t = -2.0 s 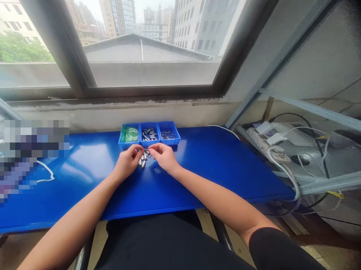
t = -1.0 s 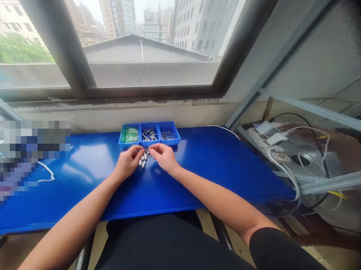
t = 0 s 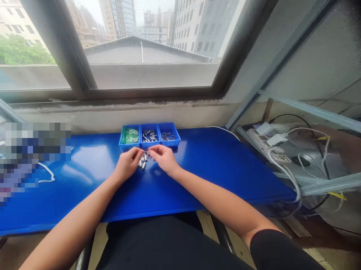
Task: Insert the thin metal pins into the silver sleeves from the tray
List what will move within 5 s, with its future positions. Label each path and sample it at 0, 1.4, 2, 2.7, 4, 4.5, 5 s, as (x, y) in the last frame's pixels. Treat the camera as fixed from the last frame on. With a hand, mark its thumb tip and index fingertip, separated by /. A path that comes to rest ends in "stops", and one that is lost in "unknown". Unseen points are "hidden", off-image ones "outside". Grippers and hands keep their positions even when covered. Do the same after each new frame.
right hand: (148, 151)/(149, 151) (148, 152)/(148, 152) (148, 152)/(148, 152) (147, 154)/(146, 152) (148, 148)/(148, 158) (146, 153)/(146, 154) (148, 147)/(150, 160)

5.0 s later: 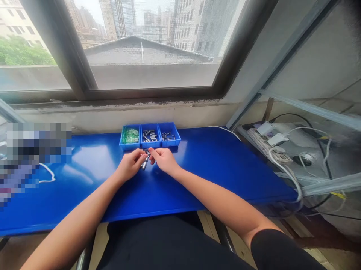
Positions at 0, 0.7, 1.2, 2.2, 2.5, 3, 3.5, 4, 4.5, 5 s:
left hand: (146, 156)/(145, 159) (143, 153)/(144, 158) (142, 153)/(144, 157) (144, 154)/(145, 159) (144, 154)/(145, 159) (144, 154)/(145, 159) (148, 158)/(147, 154) (146, 155)/(146, 154) (146, 155)/(145, 150) (144, 154)/(145, 154)
right hand: (149, 147)/(150, 160) (151, 145)/(152, 157) (151, 146)/(154, 149) (156, 155)/(152, 155) (156, 156)/(152, 155) (155, 157)/(151, 154) (149, 152)/(149, 146) (150, 150)/(149, 149) (148, 152)/(149, 149) (147, 152)/(147, 151)

